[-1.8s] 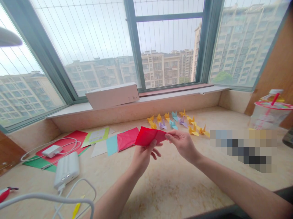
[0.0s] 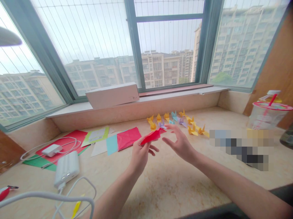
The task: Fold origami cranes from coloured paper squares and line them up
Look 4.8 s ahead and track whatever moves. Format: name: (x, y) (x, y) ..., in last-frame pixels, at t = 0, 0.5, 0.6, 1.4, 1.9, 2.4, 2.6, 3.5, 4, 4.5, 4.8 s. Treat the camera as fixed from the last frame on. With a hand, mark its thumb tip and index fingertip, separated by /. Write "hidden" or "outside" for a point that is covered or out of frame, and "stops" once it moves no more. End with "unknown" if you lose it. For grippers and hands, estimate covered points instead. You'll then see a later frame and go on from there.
red origami paper: (152, 136) (157, 132) (157, 130) (157, 133) (154, 132) (153, 132) (153, 132) (154, 144) (158, 143) stops
left hand: (155, 139)/(156, 135) (155, 141)/(156, 130) (154, 140)/(156, 130) (161, 143)/(161, 141) (156, 139)/(157, 139) (156, 139)/(156, 139) (156, 139)/(157, 139) (157, 140)/(152, 137) (159, 142)/(159, 138) (159, 141)/(158, 137) (159, 142)/(157, 135)
right hand: (164, 137)/(164, 127) (164, 144)/(159, 143) (165, 140)/(161, 140) (166, 136)/(167, 134) (168, 133)/(166, 128) (168, 132)/(167, 128) (169, 132)/(167, 129) (161, 143)/(156, 138) (159, 146)/(157, 135) (160, 144)/(158, 134) (160, 144)/(157, 134)

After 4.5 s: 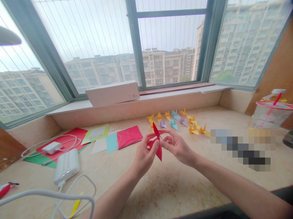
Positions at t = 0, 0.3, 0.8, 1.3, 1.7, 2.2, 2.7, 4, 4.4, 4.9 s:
red origami paper: (157, 142) (157, 142) (158, 143) (159, 145) (160, 146) (159, 146) (157, 144) (158, 135) (154, 133) (156, 135)
left hand: (159, 140)/(158, 135) (159, 140)/(157, 134) (158, 142)/(156, 132) (160, 144)/(159, 136) (161, 145)/(159, 138) (157, 144)/(157, 137) (158, 142)/(153, 131) (156, 137)/(153, 135) (156, 136)/(157, 139) (156, 135)/(155, 144)
right hand: (160, 143)/(158, 132) (160, 143)/(158, 133) (162, 141)/(159, 132) (160, 143)/(158, 137) (162, 144)/(158, 143) (164, 144)/(158, 142) (166, 144)/(156, 138) (163, 136)/(163, 136) (165, 139)/(163, 130) (163, 142)/(160, 139)

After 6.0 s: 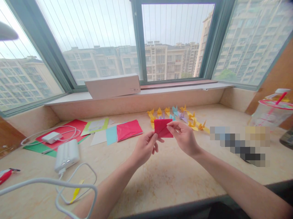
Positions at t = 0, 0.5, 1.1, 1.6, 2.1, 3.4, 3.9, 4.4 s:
red origami paper: (163, 128) (162, 126) (162, 127) (163, 126) (164, 127) (162, 130) (164, 134) (165, 134)
left hand: (159, 134)/(162, 139) (155, 132)/(155, 126) (157, 134)/(156, 135) (158, 135)/(157, 134) (159, 135)/(157, 139) (157, 132)/(159, 134) stops
right hand: (168, 128)/(167, 126) (164, 133)/(163, 132) (165, 131)/(165, 133) (166, 130)/(167, 132) (166, 130)/(168, 134) (165, 130)/(166, 120) (164, 134)/(165, 134) (169, 130)/(166, 133)

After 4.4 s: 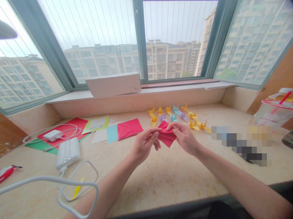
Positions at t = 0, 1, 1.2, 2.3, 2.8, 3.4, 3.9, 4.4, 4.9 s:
red origami paper: (166, 133) (164, 131) (165, 130) (166, 128) (165, 128) (166, 128) (166, 127) (164, 130) (163, 132)
left hand: (160, 133)/(162, 132) (160, 131)/(157, 127) (159, 131)/(163, 142) (159, 134)/(160, 129) (158, 133)/(161, 129) (158, 132)/(159, 129) (158, 131)/(156, 128) (160, 133)/(161, 140) (156, 129)/(162, 130)
right hand: (170, 129)/(167, 132) (166, 129)/(168, 118) (166, 129)/(168, 118) (168, 127)/(171, 120) (168, 126)/(167, 120) (167, 128)/(168, 119) (167, 127)/(170, 119) (166, 130)/(166, 123) (166, 133)/(165, 133)

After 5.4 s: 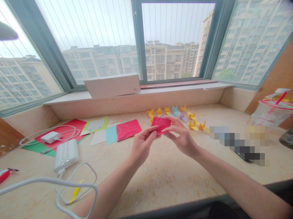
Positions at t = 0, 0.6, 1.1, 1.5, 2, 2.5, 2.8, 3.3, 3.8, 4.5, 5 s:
red origami paper: (161, 126) (162, 126) (164, 130) (167, 133) (166, 134) (163, 129) (163, 133) (159, 128) (162, 129) stops
left hand: (157, 132)/(159, 127) (159, 133)/(160, 128) (159, 134)/(162, 134) (161, 136)/(163, 133) (159, 133)/(162, 132) (156, 132)/(157, 131) (160, 134)/(158, 134) (154, 129)/(154, 142) (159, 132)/(161, 144) (159, 135)/(164, 131) (160, 134)/(160, 129)
right hand: (165, 134)/(161, 133) (166, 128)/(168, 126) (163, 135)/(164, 123) (163, 135)/(165, 130) (167, 134)/(168, 138) (165, 132)/(166, 129) (166, 133)/(166, 132) (163, 135)/(164, 123) (161, 134)/(161, 129) (167, 127)/(168, 129) (166, 131)/(168, 130)

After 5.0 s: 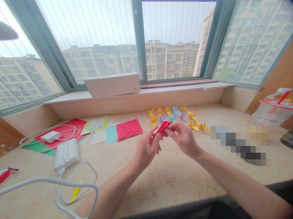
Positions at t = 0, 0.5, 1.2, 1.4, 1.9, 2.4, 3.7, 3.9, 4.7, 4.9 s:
left hand: (160, 134)/(161, 128) (159, 133)/(157, 145) (159, 133)/(159, 144) (159, 132)/(161, 137) (159, 134)/(160, 146) (160, 133)/(160, 142) (158, 132)/(160, 140) (159, 132)/(161, 138) (164, 137)/(166, 143) (161, 135)/(164, 140)
right hand: (166, 130)/(168, 129) (167, 129)/(169, 126) (168, 129)/(168, 132) (169, 129)/(169, 132) (167, 131)/(168, 134) (167, 129)/(171, 126) (167, 127)/(165, 120) (163, 131)/(163, 125) (167, 132)/(162, 128) (167, 134)/(160, 127)

